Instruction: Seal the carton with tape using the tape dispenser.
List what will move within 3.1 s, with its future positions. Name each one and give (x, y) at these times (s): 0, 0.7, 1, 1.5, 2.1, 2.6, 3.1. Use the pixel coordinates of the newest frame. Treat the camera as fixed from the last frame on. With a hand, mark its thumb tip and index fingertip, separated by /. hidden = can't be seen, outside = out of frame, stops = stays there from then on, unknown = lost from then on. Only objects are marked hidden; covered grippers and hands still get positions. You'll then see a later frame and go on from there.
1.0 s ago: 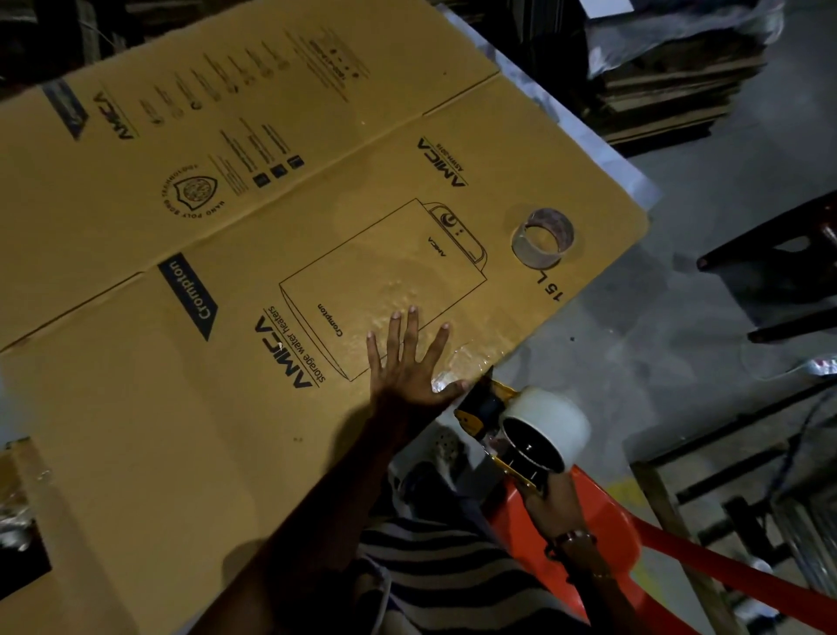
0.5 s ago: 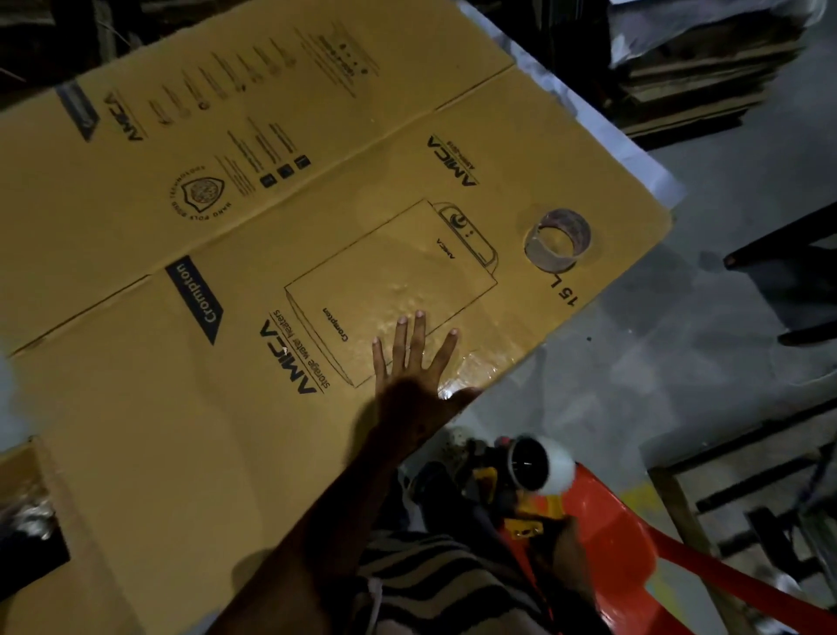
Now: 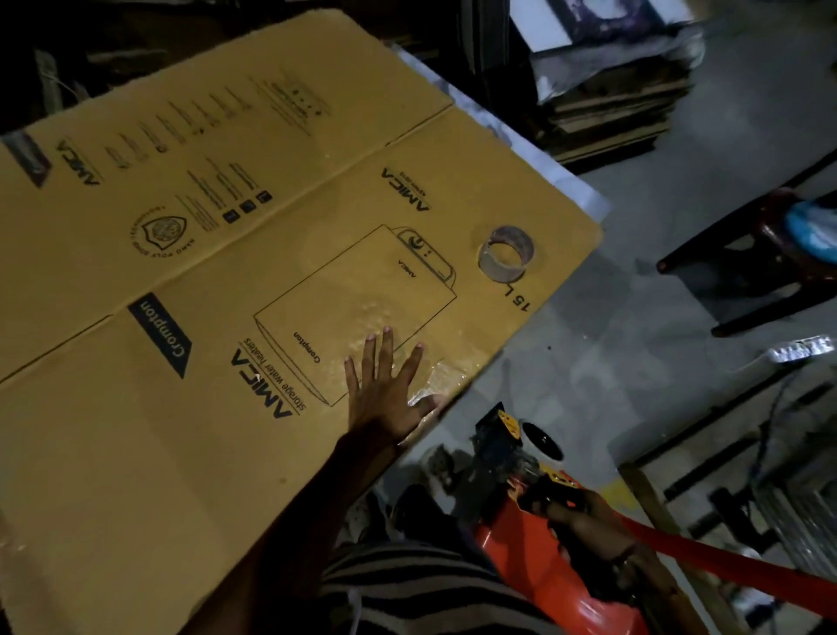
yellow and black tape dispenser: (521, 462) (453, 367) (400, 305) (362, 241) (332, 231) (325, 241) (326, 239)
left hand: (439, 392)/(417, 341) (405, 299)/(401, 339) (356, 273)/(356, 303) (342, 255)/(341, 263) (314, 248)/(312, 253) (311, 258)/(312, 269) (313, 249)/(303, 278)
right hand: (500, 550)/(493, 536) (477, 416)/(476, 412) (434, 343)/(432, 330) (416, 245)/(401, 224) (382, 224)/(363, 206) (375, 234)/(358, 215) (380, 234)/(354, 204)

